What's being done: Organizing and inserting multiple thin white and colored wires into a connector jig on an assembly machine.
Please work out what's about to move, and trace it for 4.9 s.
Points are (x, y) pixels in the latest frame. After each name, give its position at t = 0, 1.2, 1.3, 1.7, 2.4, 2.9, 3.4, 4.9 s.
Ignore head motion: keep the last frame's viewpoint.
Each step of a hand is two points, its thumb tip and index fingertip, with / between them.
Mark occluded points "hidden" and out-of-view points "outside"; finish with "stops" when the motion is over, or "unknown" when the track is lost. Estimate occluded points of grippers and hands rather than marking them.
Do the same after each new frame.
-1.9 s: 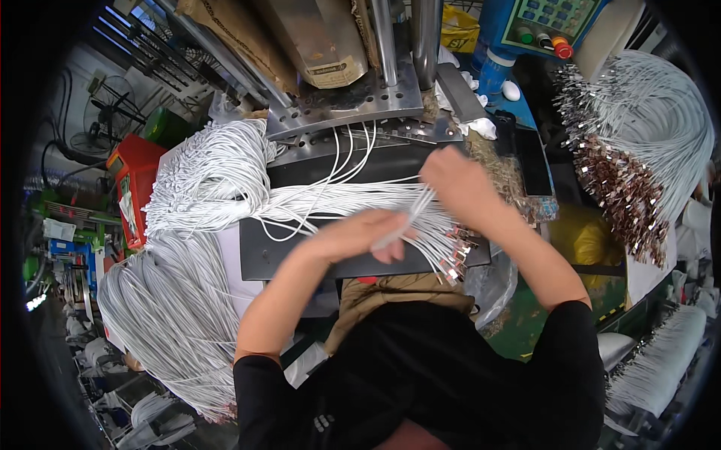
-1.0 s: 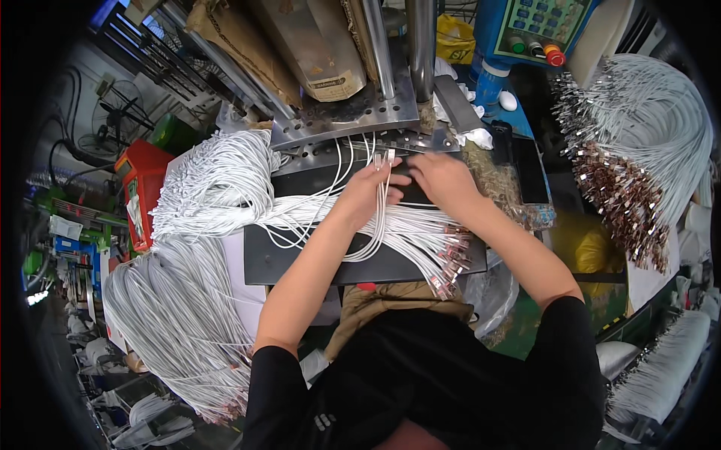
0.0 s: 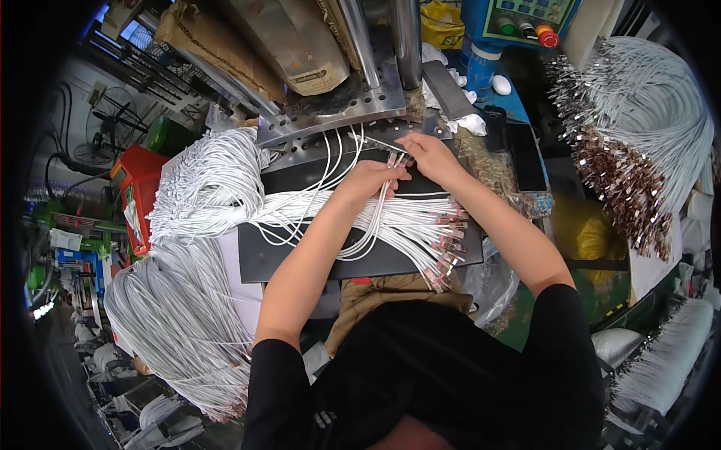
metal connector jig bar: (386, 145) (403, 146) (403, 146) (403, 146) (403, 157) (393, 167) (393, 167) hidden
small bunch of white cables: (340, 152) (340, 152) (340, 152) (340, 152) (340, 152) (330, 131) (210, 148) hidden
small bunch of white cables: (384, 189) (385, 189) (384, 189) (382, 189) (384, 195) (398, 206) (398, 206) (334, 149)
left hand: (404, 168)/(405, 178) (387, 164)/(393, 172) (387, 164)/(393, 172) (389, 165)/(393, 172) (383, 166)/(386, 178) (360, 123)/(349, 130) (232, 153)/(225, 146) (335, 116)/(333, 107)
right hand: (404, 144)/(398, 144) (405, 160)/(408, 148) (405, 161)/(407, 149) (405, 165)/(404, 153) (410, 171)/(412, 159) (365, 80)/(366, 70) (357, 75)/(363, 64) (352, 103)/(356, 88)

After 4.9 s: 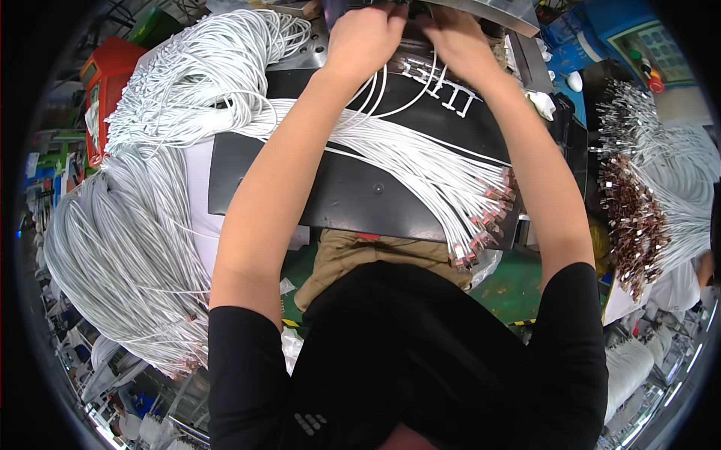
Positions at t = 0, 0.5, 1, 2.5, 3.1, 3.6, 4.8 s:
small bunch of white cables: (381, 62) (394, 54) (410, 61) stops
large bundle of white cables with copper plugs: (349, 129) (349, 129) (349, 129) (349, 129) (349, 129) (371, 137) (371, 142)
white plastic molding runner: (437, 87) (437, 87) (437, 87) (437, 87) (460, 115) hidden hidden
left hand: (395, 24)/(391, 14) (389, 19)/outside (377, 162)/(377, 169) (308, 232)/(315, 239) (429, 198)/(442, 135) (321, 89)/(313, 83) (375, 95)/(363, 98)
right hand: (422, 19)/(428, 6) (404, 25)/(423, 1) (550, 118)/(552, 103) (479, 260)/(472, 258) (486, 132)/(472, 116) (523, 247)/(520, 246) (463, 130)/(460, 106)

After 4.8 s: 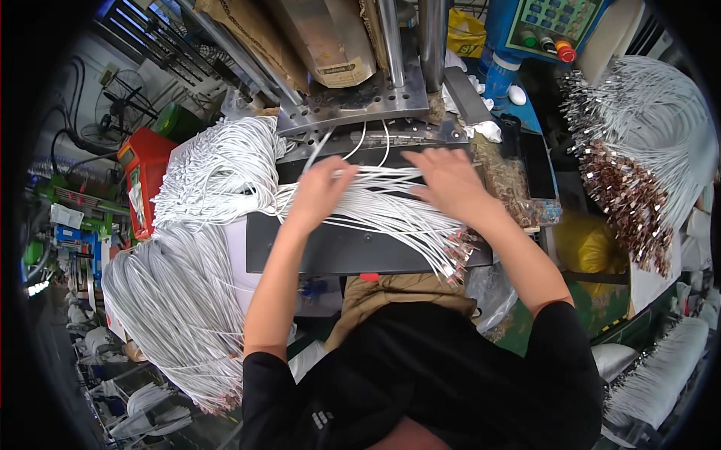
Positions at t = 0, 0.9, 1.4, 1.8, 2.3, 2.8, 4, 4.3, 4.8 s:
metal connector jig bar: (403, 138) (403, 138) (403, 138) (397, 141) (406, 143) (411, 146) (425, 157) (414, 161) (414, 161)
small bunch of white cables: (355, 144) (355, 144) (355, 144) (355, 144) (355, 144) (355, 144) (355, 144) (355, 144) (350, 128)
small bunch of white cables: hidden (403, 215) (382, 173) (389, 178) (405, 183) (402, 186) (406, 191) (414, 197) (414, 197)
left hand: (353, 169)/(346, 173) (411, 210)/(423, 221) (391, 147)/(401, 149) (399, 154)/(404, 158) (421, 166)/(421, 173) (418, 170)/(416, 177) (406, 163)/(406, 178) (383, 137)/(353, 133) (360, 136)/(369, 143)
right hand: (427, 178)/(420, 159) (428, 174)/(419, 161) (428, 180)/(427, 172) (419, 155)/(415, 139) (428, 152)/(421, 146) (425, 161)/(420, 153) (431, 174)/(429, 165) (434, 154)/(437, 142) (382, 63)/(386, 56)

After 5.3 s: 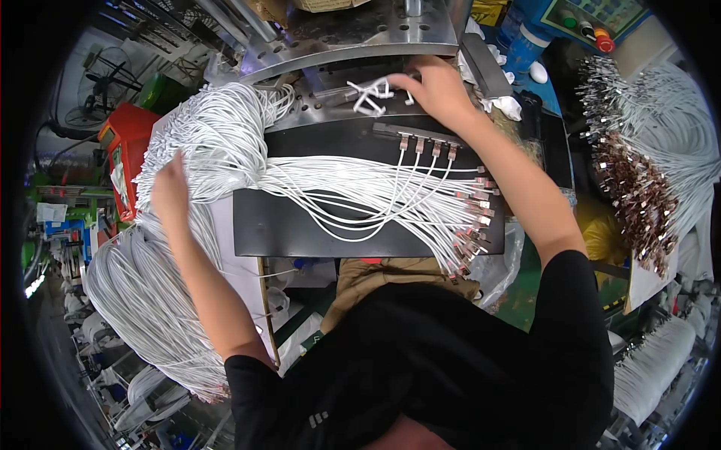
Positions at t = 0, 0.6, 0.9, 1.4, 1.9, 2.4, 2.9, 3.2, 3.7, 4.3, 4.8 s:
metal connector jig bar: (351, 90) (407, 101) stops
metal connector jig bar: (419, 135) (383, 102) hidden hidden hidden hidden hidden hidden hidden hidden hidden
small bunch of white cables: (421, 177) (386, 143) (358, 72) (354, 103) (359, 101) (350, 111) stops
large bundle of white cables with copper plugs: (338, 178) (338, 178) (338, 178) (338, 178) (338, 178) (338, 178) (338, 178) (338, 178) (338, 178) (366, 176) (416, 181)
white plastic molding runner: (374, 96) (403, 119) (403, 119) (403, 119) (403, 119) (403, 119) (403, 119) (403, 119) (403, 119) (527, 261) hidden
left hand: (180, 159)/(176, 170) (406, 185)/(397, 180) (382, 99)/(371, 105) (342, 81)/(337, 65) (345, 71)/(338, 47) (298, 263)/(315, 266) (308, 253)/(323, 253) (305, 251)/(317, 251) (401, 278)/(385, 239) (322, 179)/(315, 160) (420, 163)/(411, 155)
right hand: (398, 76)/(402, 60) (427, 104)/(425, 93) (387, 21)/(390, 21) (354, 76)/(357, 50) (374, 72)/(382, 55) (483, 269)/(482, 271) (486, 249)/(484, 235) (479, 262)/(485, 236) (530, 203)/(513, 212) (522, 251)/(516, 259) (427, 169)/(428, 122)

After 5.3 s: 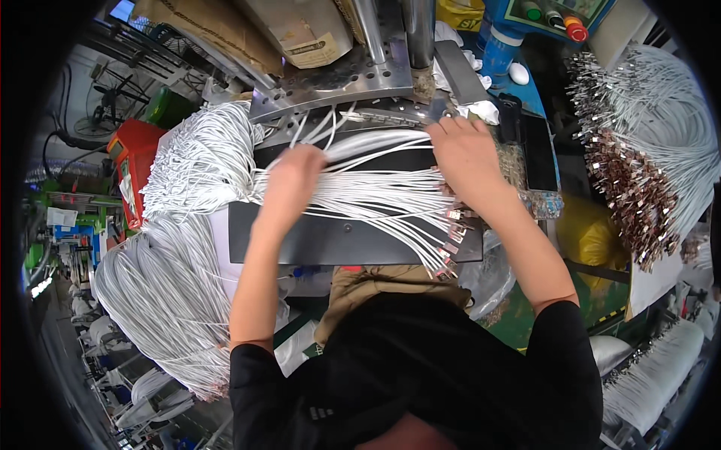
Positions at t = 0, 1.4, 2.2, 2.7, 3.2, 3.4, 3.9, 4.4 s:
metal connector jig bar: (389, 116) (389, 116) (387, 113) (391, 118) (392, 113) (391, 123) (401, 128) (405, 125)
small bunch of white cables: (377, 141) (381, 177) (368, 156) (379, 165) (375, 165) (379, 168) (378, 168) (384, 168)
large bundle of white cables with copper plugs: (336, 191) (288, 197) stops
left hand: (319, 160)/(316, 157) (389, 159)/(399, 172) (380, 132)/(391, 132) (398, 148)/(399, 155) (390, 143)/(394, 152) (397, 150)/(401, 156) (392, 144)/(396, 154) (379, 139)/(380, 155)
right hand: (424, 149)/(427, 138) (410, 144)/(399, 145) (415, 130)/(410, 114) (412, 126)/(401, 128) (412, 128)/(407, 122) (406, 139)/(405, 129) (407, 144)/(409, 137) (409, 144)/(412, 133)

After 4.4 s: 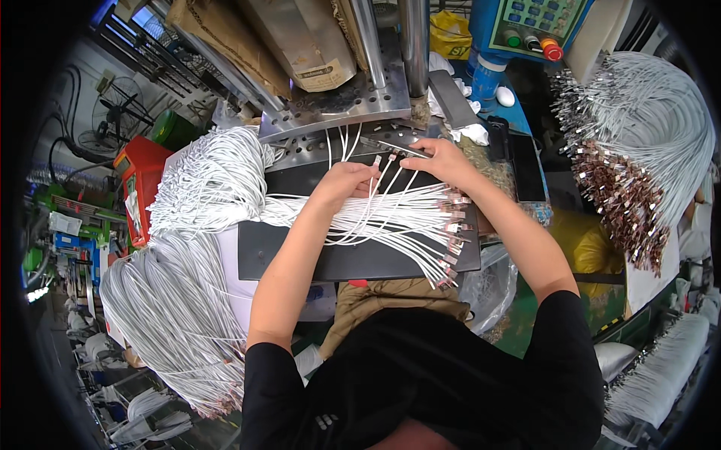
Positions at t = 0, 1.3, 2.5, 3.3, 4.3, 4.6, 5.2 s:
metal connector jig bar: (402, 148) (392, 165) (392, 165) hidden hidden hidden hidden
small bunch of white cables: (344, 144) (320, 127) (194, 189) hidden hidden hidden hidden
small bunch of white cables: (385, 189) (394, 203) (394, 203) (349, 119) (353, 144) stops
white plastic molding runner: hidden hidden (376, 148) (354, 165) stops
left hand: (379, 162)/(380, 178) (313, 149)/(308, 152) (197, 178)/(203, 189) (371, 153)/(362, 154) (336, 136)/(329, 124) (333, 122)/(329, 102) (336, 115)/(332, 92)
right hand: (406, 167)/(409, 156) (373, 79)/(379, 61) (430, 154)/(437, 145) (371, 71)/(372, 69) (347, 121)/(354, 95) (347, 120)/(353, 94) (368, 114)/(366, 100)

